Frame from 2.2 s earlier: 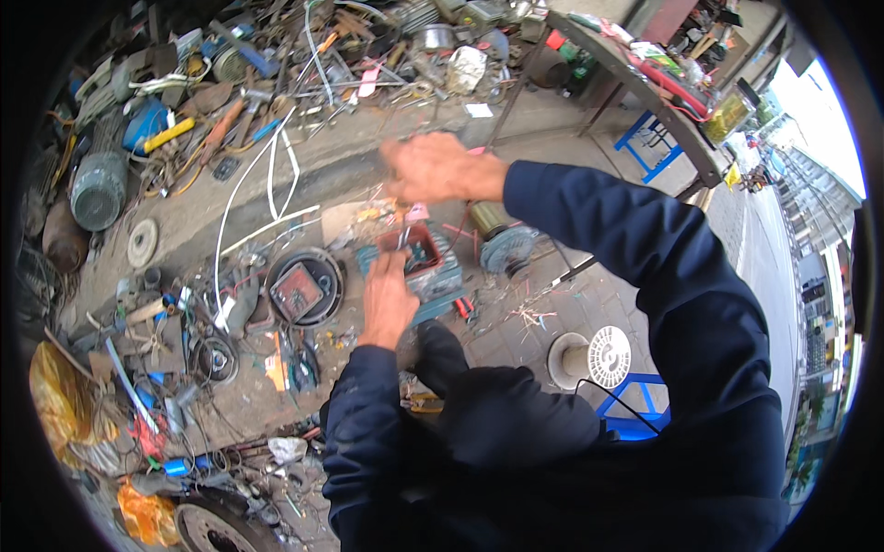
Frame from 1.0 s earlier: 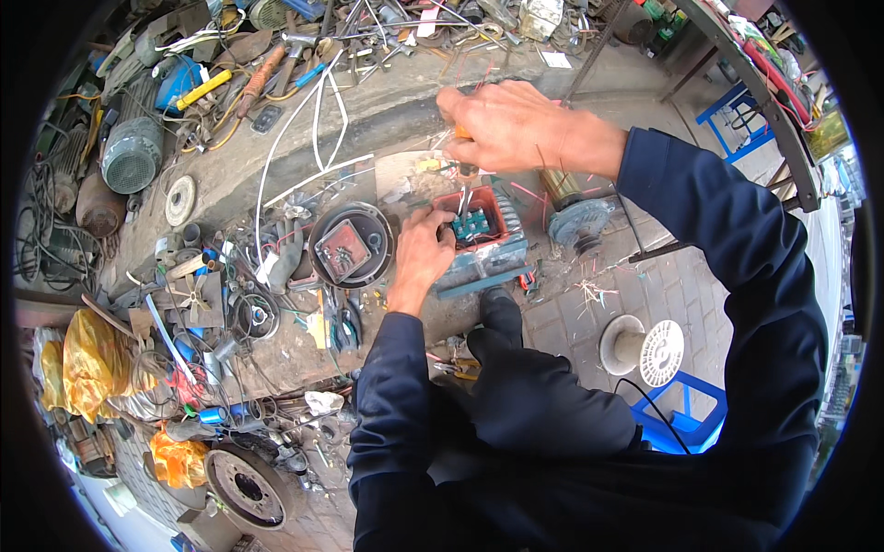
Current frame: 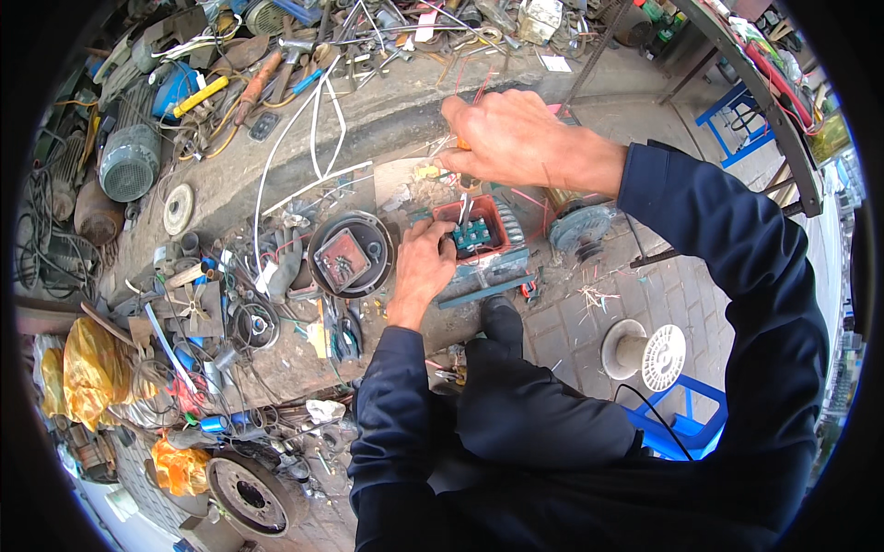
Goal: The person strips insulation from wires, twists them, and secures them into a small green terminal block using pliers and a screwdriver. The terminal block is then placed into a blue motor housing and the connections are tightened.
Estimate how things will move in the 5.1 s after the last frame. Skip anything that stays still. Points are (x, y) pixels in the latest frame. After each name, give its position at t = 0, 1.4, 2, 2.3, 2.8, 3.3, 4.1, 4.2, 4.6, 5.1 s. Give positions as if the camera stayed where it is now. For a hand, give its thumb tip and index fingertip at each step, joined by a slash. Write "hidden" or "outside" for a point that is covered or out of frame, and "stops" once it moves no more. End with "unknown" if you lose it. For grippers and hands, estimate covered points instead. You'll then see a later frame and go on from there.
orange-handled screwdriver: (467, 171) (465, 176) (473, 172) (492, 165) (498, 164) (504, 162) (494, 180) (495, 175) (495, 168) (524, 136)
right hand: (469, 162)/(471, 122) (469, 157)/(475, 125) (467, 162)/(470, 131) (492, 145)/(499, 118) (500, 149)/(495, 121) (525, 159)/(505, 134) (494, 172)/(496, 137) (490, 166)/(496, 134) (496, 155)/(500, 131) (523, 122)/(541, 108)

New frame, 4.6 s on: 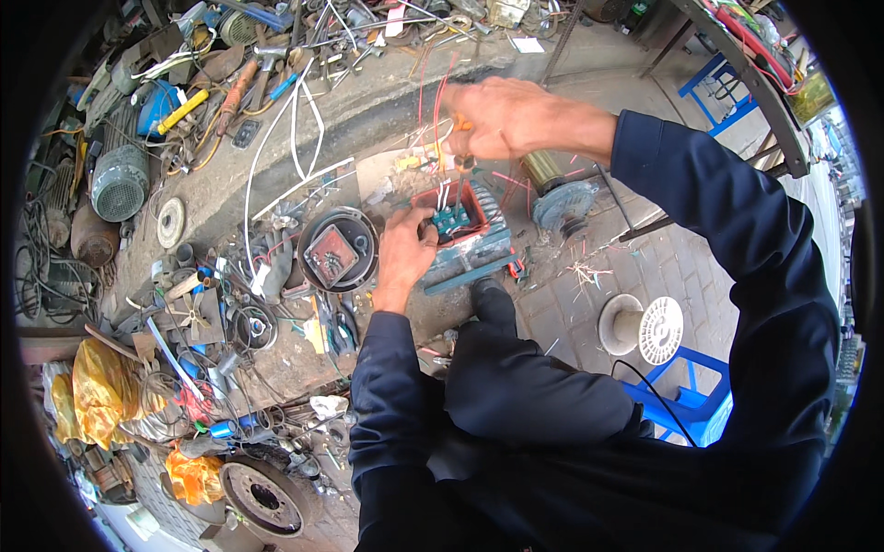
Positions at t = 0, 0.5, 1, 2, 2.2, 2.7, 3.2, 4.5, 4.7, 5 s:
orange-handled screwdriver: (463, 152) (489, 118) (537, 262) (524, 268) stops
thin red wire with white sleeve: hidden hidden (419, 256) (449, 231) (460, 229) (470, 233) (467, 270) (500, 283) stops
left hand: (428, 228)/(431, 212) (424, 229)/(420, 206) (447, 249)/(443, 227) (440, 234)/(438, 227) (458, 234)/(456, 219) (471, 238)/(469, 230) (465, 244)/(464, 229) (487, 262)/(461, 227) (479, 255)/(465, 228) (481, 257)/(464, 228)
right hand: (462, 139)/(466, 115) (487, 104)/(505, 89) (534, 258)/(537, 261) (478, 196)/(486, 199) (479, 211)/(484, 215) (491, 221)/(501, 233) (482, 210)/(483, 209) (476, 205)/(480, 198) stops

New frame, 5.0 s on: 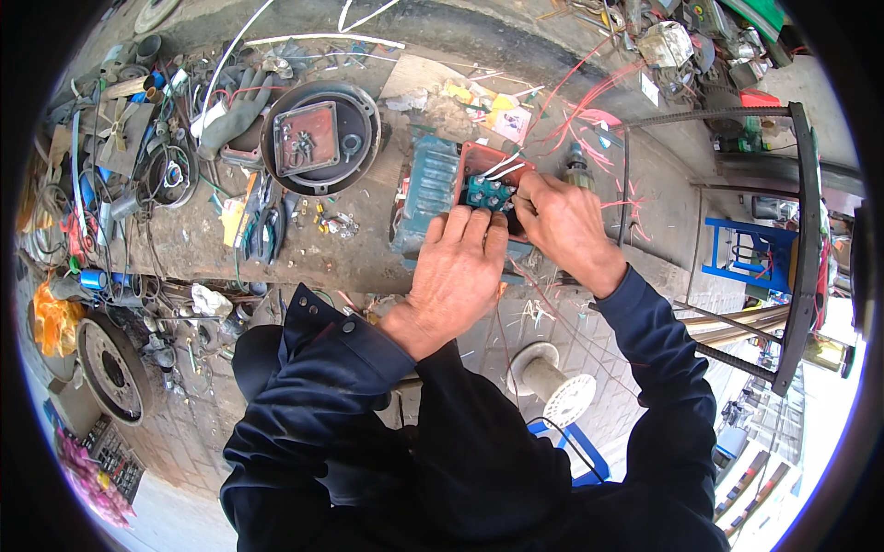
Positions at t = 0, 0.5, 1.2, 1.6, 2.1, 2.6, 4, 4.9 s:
thin red wire with white sleeve: (497, 304) (499, 302) (501, 301) (499, 304) (479, 308) (474, 304) (463, 302) (444, 306)
left hand: (493, 261)/(499, 218) (493, 266)/(499, 219) (497, 257)/(500, 215) (492, 253)/(499, 212) (490, 248)/(500, 211) (489, 247)/(501, 211) (486, 242)/(498, 209) (480, 242)/(495, 213)
right hand: (524, 201)/(532, 195) (528, 201)/(532, 198) (528, 216)/(525, 209) (527, 219)/(519, 210) (526, 213)/(522, 208) (525, 214)/(519, 207) (517, 209)/(509, 211) (515, 216)/(508, 208)

